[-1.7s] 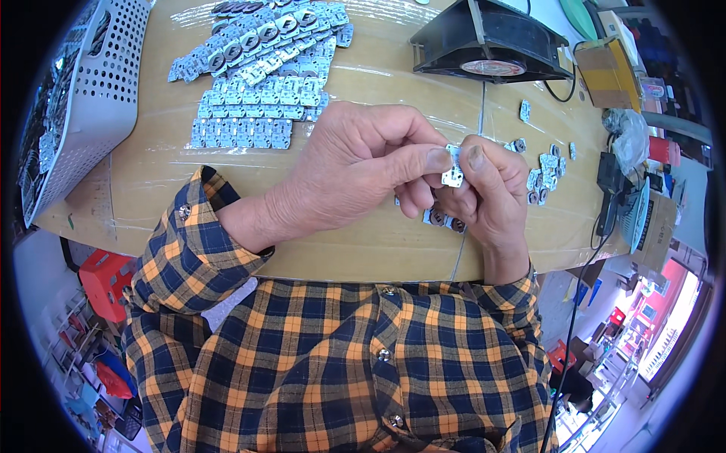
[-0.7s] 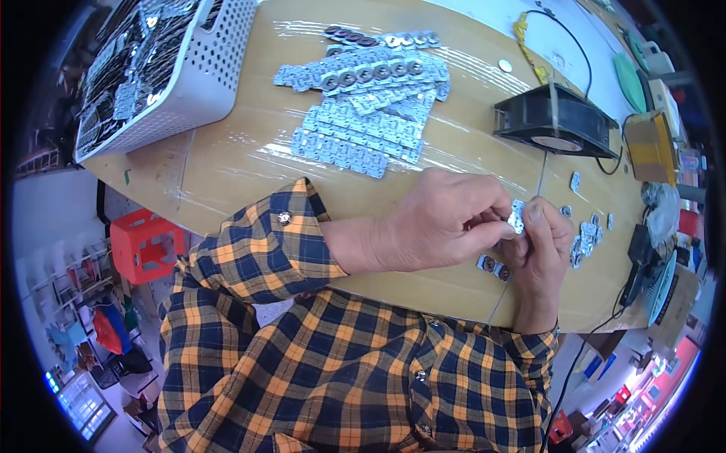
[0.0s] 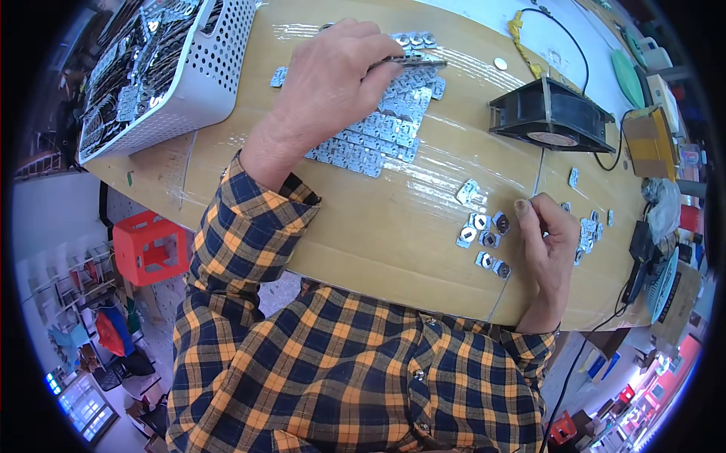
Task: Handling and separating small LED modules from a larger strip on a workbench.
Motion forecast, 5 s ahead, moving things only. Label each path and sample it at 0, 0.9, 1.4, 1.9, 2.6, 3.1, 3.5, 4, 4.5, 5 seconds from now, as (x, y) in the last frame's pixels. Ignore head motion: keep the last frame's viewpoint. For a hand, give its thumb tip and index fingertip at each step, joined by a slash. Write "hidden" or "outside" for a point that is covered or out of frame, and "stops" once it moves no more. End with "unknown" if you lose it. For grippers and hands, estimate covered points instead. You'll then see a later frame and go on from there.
LED module strip: (406, 63) (463, 183) (452, 219) (473, 211) (499, 200) (498, 192) (496, 202) (474, 198) (487, 218) (479, 196)
small LED module: hidden hidden hidden (508, 226) (511, 208) (520, 204) (509, 206) (431, 272) stops
left hand: (391, 70)/(391, 54) (471, 189)/(465, 188) (456, 230)/(461, 217) (484, 231)/(488, 224) (474, 198)/(502, 188) (474, 195)/(496, 185) (473, 199)/(493, 190) (480, 202)/(492, 194) (499, 221)/(501, 210) (482, 202)/(501, 192)
right hand: (524, 203)/(527, 225) (529, 203)/(509, 219) (491, 228)/(485, 247) (518, 218)/(503, 248) (521, 202)/(505, 225) (533, 194)/(518, 222) (523, 194)/(509, 220) (521, 205)/(512, 224) (526, 203)/(513, 235) (532, 192)/(520, 225)

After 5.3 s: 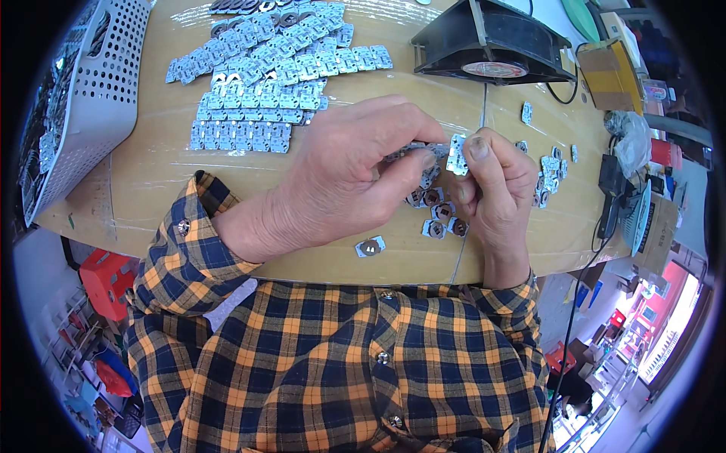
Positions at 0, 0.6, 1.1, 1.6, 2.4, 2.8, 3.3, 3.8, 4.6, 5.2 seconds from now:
LED module strip: (415, 149) (408, 151) (404, 148) (416, 161) (417, 144) (432, 155) (422, 149) (436, 159) (430, 152) (435, 161)
small metal disc: hidden hidden (471, 146) hidden hidden hidden (459, 160) hidden hidden (475, 153)
left hand: (416, 156)/(435, 144) (419, 155)/(428, 134) (420, 154)/(430, 143) (433, 162)/(430, 160) (415, 151)/(424, 134) (420, 159)/(430, 142) (420, 153)/(437, 141) (436, 154)/(436, 158) (419, 156)/(430, 140) (418, 165)/(429, 156)
right hand: (475, 137)/(469, 178) (475, 135)/(472, 177) (485, 136)/(468, 165) (466, 149)/(457, 183) (475, 135)/(469, 178) (477, 134)/(476, 178) (469, 159)/(460, 180) (473, 148)/(467, 189) (477, 139)/(473, 182) (485, 144)/(475, 174)

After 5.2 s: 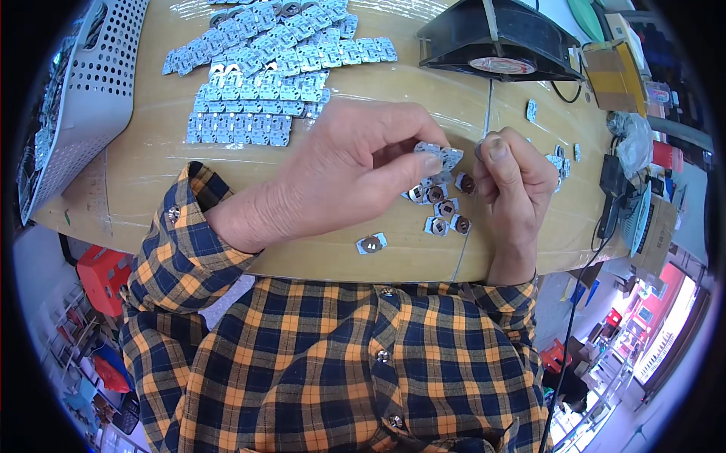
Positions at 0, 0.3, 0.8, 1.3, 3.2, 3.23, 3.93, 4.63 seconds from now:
LED module strip: (344, 53) (344, 53) (344, 53) (344, 53) (344, 53) (344, 53) (351, 64) (387, 101)
small LED module: hidden hidden (472, 162) (457, 160) (454, 157) (451, 161) hidden hidden
left hand: (422, 160)/(433, 152) (432, 172)/(438, 156) (434, 154)/(435, 155) (431, 158)/(429, 150) (431, 176)/(427, 154) (430, 177)/(426, 153) (349, 67)/(350, 41) (393, 107)/(404, 90)
right hand: (491, 141)/(479, 171) (463, 157)/(456, 177) (489, 137)/(478, 183) (473, 139)/(467, 182) (471, 138)/(458, 179) (482, 134)/(466, 172) (412, 176)/(429, 170) (441, 183)/(445, 178)

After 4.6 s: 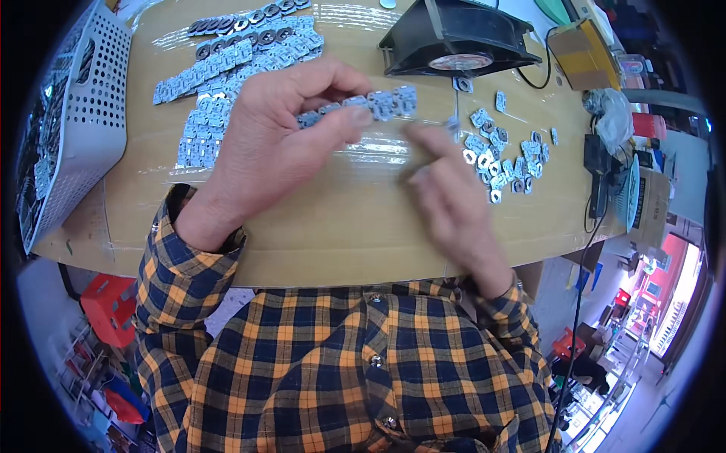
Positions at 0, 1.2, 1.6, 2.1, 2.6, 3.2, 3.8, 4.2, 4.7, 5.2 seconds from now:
LED module strip: (357, 109) (390, 162) (375, 147) (403, 137) (406, 138) (388, 153) (396, 168) (383, 143) (384, 142) (383, 152)
small LED module: hidden hidden (433, 135) (425, 137) (426, 136) (369, 212) stops
small LED module: hidden hidden hidden hidden hidden hidden (435, 156) (426, 135) (424, 136) (389, 185)
left hand: (364, 114)/(373, 97) (404, 145)/(407, 156) (394, 148)/(400, 138) (382, 142)/(397, 127) (382, 145)/(396, 129) (395, 157)/(406, 145) (413, 161)/(412, 146) (384, 144)/(406, 123) (380, 141)/(403, 122) (395, 151)/(413, 133)
right hand: (420, 182)/(424, 177) (460, 131)/(452, 177) (452, 118)/(446, 159) (434, 129)/(435, 161) (436, 123)/(432, 156) (449, 136)/(452, 167) (447, 136)/(442, 176) (440, 117)/(437, 155) (437, 119)/(436, 156) (432, 141)/(435, 163)

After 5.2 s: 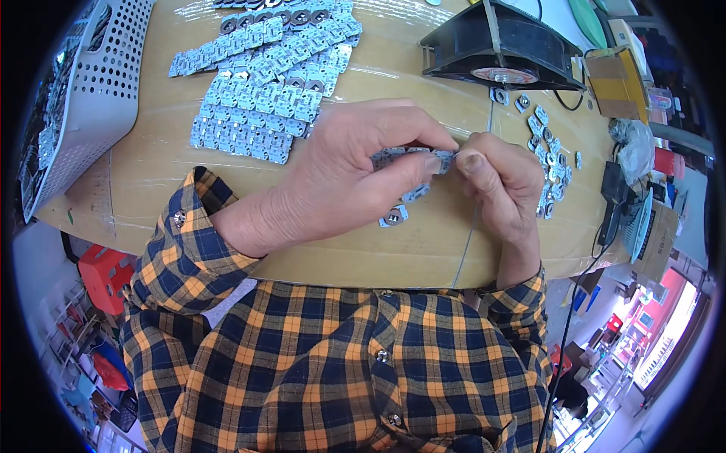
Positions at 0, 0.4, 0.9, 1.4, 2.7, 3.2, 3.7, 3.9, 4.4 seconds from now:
LED module strip: (413, 159) (415, 158) (417, 150) (420, 147) (414, 131) (418, 161) (425, 151) (425, 160) (436, 164)
small LED module: hidden hidden hidden (469, 144) (468, 161) (462, 153) (423, 233) stops
left hand: (426, 159)/(446, 143) (435, 160)/(444, 147) (437, 161)/(432, 150) (434, 157)/(440, 138) (426, 141)/(436, 123) (425, 158)/(436, 144) (436, 158)/(444, 149) (440, 168)/(445, 159) (447, 154)/(447, 156)
right hand: (465, 155)/(462, 174) (467, 155)/(459, 182) (463, 142)/(457, 166) (487, 127)/(471, 162) (479, 139)/(465, 165) (476, 132)/(461, 154) (475, 143)/(464, 168) (459, 148)/(454, 170) (483, 139)/(469, 174)

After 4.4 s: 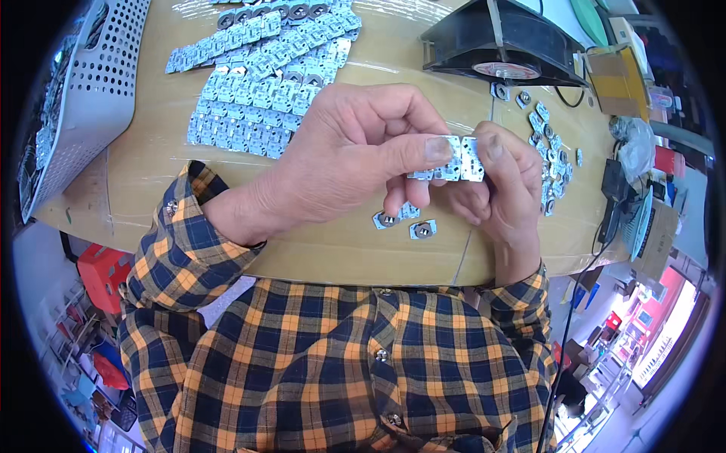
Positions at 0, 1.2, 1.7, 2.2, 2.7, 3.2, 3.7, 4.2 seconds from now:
LED module strip: (436, 160) (431, 152) (438, 138) (431, 160) (443, 150) (444, 149) (430, 114) (436, 128)
small LED module: (472, 159) (461, 155) (425, 173) (425, 173) (425, 173) (425, 173) (425, 173) hidden
small LED module: hidden hidden hidden hidden hidden (475, 145) (438, 167) (459, 142)
left hand: (447, 149)/(447, 151) (425, 155)/(436, 144) (424, 141)/(440, 129) (426, 153)/(434, 149) (437, 145)/(428, 148) (444, 138)/(441, 144) (418, 129)/(425, 115) (422, 133)/(433, 111)
right hand: (483, 135)/(468, 170) (474, 132)/(456, 161) (473, 143)/(464, 164) (459, 148)/(451, 170) (471, 134)/(455, 165) (489, 121)/(476, 162) (452, 148)/(446, 183) (477, 122)/(464, 164)

